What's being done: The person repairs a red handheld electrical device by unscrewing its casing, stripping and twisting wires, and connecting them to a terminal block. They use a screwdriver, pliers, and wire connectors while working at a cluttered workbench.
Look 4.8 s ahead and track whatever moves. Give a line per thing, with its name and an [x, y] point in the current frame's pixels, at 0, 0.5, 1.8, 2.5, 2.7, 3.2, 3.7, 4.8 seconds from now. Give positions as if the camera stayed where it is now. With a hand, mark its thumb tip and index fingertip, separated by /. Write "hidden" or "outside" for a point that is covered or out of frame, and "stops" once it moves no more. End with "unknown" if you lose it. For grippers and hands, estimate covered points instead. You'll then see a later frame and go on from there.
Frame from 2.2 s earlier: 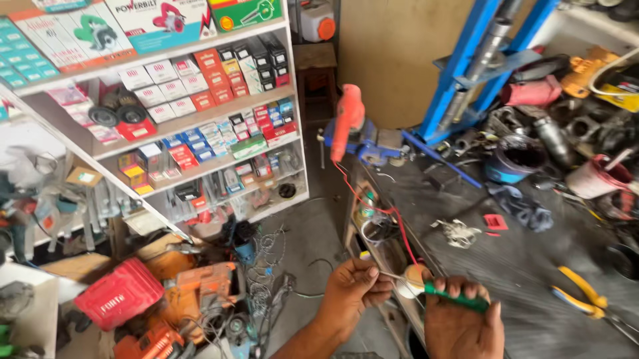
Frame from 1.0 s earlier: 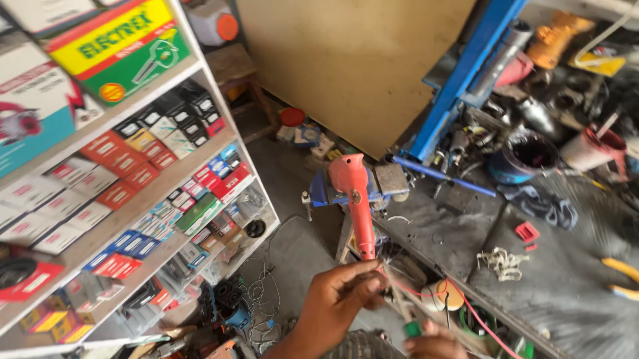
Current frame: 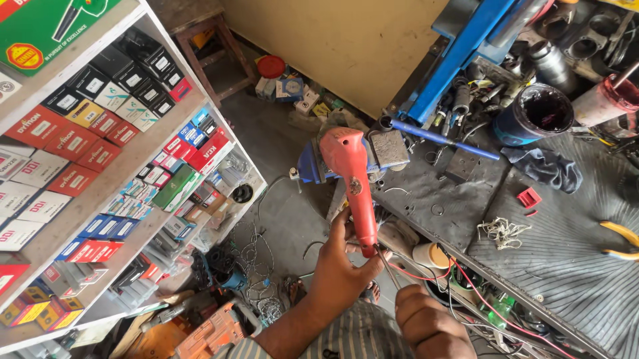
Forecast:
green-handled screwdriver: [399, 289] [416, 291] [400, 273] [399, 278] [401, 275] [418, 300] [428, 320] [396, 307]
left hand: [383, 256]/[354, 206] [380, 255]/[348, 215] [378, 256]/[348, 212] [373, 256]/[345, 232] [376, 257]/[348, 233] [374, 266]/[355, 234] [376, 274]/[392, 264] [412, 328]/[450, 325]
right hand: outside/[419, 354] [469, 351]/[446, 333] [446, 336]/[435, 324] [430, 355]/[424, 338] [436, 341]/[428, 331] [433, 329]/[441, 306] [458, 349]/[415, 319] [373, 294]/[380, 272]

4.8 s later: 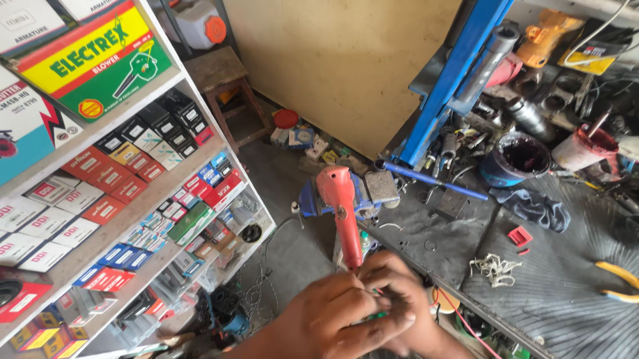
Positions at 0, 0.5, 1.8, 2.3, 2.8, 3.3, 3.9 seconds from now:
green-handled screwdriver: [375, 315] [378, 296] hidden [383, 323] [377, 313] [374, 309] [377, 305]
left hand: [385, 328]/[412, 319] [393, 318]/[425, 311] [369, 356]/[426, 330] [378, 356]/[422, 327] [394, 331]/[386, 295] [368, 307]/[382, 291] [369, 298]/[378, 287]
right hand: [360, 309]/[365, 289] [374, 296]/[375, 276] [365, 304]/[359, 289] [368, 312]/[365, 289] [363, 308]/[373, 285] [367, 292]/[371, 287] [364, 298]/[365, 288]

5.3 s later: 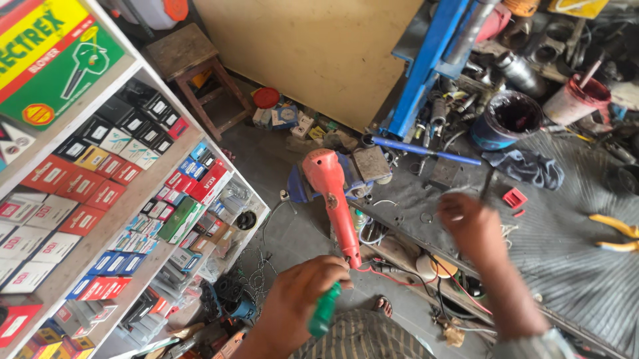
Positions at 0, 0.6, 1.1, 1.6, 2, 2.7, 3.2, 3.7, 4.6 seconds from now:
green-handled screwdriver: [329, 299] [356, 300] [390, 298] [375, 294] [380, 303] [378, 310] [376, 314] [373, 297] [409, 260]
left hand: [342, 291]/[341, 276] [346, 281]/[358, 272] [366, 268]/[348, 232] [361, 265]/[354, 241] [359, 268]/[355, 244] [368, 347]/[398, 328] [397, 349]/[419, 326] [376, 302]/[386, 281] [344, 263]/[349, 248]
right hand: [438, 208]/[441, 197] [455, 236]/[446, 232] [414, 325]/[386, 310] [386, 313]/[376, 314] [374, 328]/[370, 318] [380, 332]/[364, 322] [363, 309]/[366, 284] [355, 294]/[361, 269] [409, 274]/[403, 255]

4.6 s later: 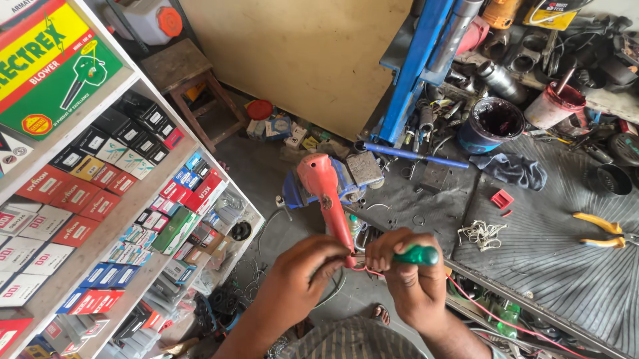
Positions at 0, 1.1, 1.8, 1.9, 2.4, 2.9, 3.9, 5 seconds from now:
green-handled screwdriver: [403, 256] hidden [364, 296] [362, 300] [361, 312] [373, 275] [525, 223] [511, 220]
left hand: [340, 263]/[345, 247] outside/[406, 344] [361, 326]/[389, 308] [379, 312]/[390, 289] [382, 324]/[373, 298] [341, 269]/[342, 256] [439, 242]/[443, 241] [274, 171]/[283, 139]
right hand: [403, 270]/[397, 252] [363, 319]/[362, 300] [359, 287]/[355, 265] [351, 292]/[357, 268] [340, 291]/[353, 271] [364, 267]/[346, 261] [530, 243]/[530, 226] [400, 193]/[417, 184]

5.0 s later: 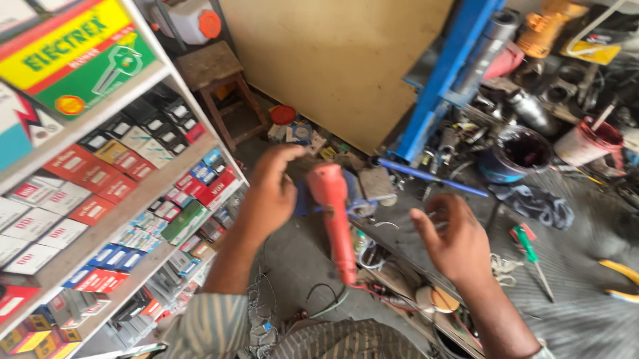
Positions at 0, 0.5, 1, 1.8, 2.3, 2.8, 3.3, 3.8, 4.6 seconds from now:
red plastic handle cover: [334, 219] [337, 221] [421, 238] [544, 242] [549, 247] stops
left hand: [288, 175]/[301, 145] [332, 214]/[335, 163] [331, 213]/[337, 162] [319, 228]/[329, 226] [332, 237]/[342, 235] [336, 228]/[347, 229] [332, 229]/[344, 230] [330, 230]/[341, 235] [330, 236]/[343, 238]
right hand: [413, 213]/[431, 206] [312, 180]/[351, 182] [399, 182]/[420, 189] [528, 274]/[564, 268] [368, 277]/[375, 265] [348, 266]/[357, 256] [338, 249]/[359, 225] [338, 235]/[353, 230] [341, 253]/[358, 248]

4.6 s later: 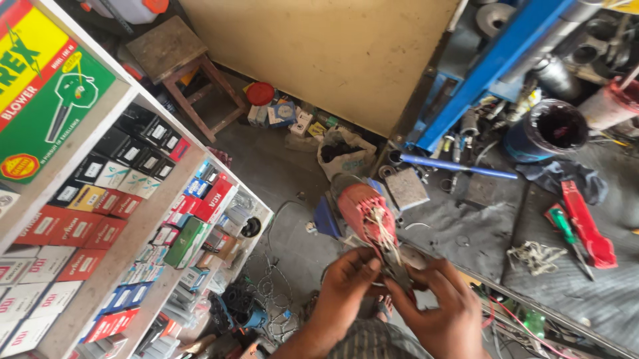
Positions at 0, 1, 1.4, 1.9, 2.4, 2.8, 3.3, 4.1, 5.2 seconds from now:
grey switch terminal block: [398, 273] [400, 277] [414, 274] [433, 280] [421, 266] [422, 266] [441, 264] [410, 290] [426, 270]
left hand: [372, 261]/[384, 258] [379, 271]/[393, 268] [378, 265]/[396, 266] [361, 264]/[364, 253] [399, 257]/[411, 228] [392, 250]/[410, 225] [392, 254]/[414, 223] [400, 269]/[416, 271] [405, 257]/[415, 248]
right hand: [392, 283]/[411, 276] [392, 294]/[419, 277] [405, 287]/[427, 272] [464, 296]/[445, 307] [438, 282]/[432, 258] [429, 295]/[435, 256] [444, 285]/[454, 258] [405, 316]/[419, 324] [423, 297]/[447, 291]

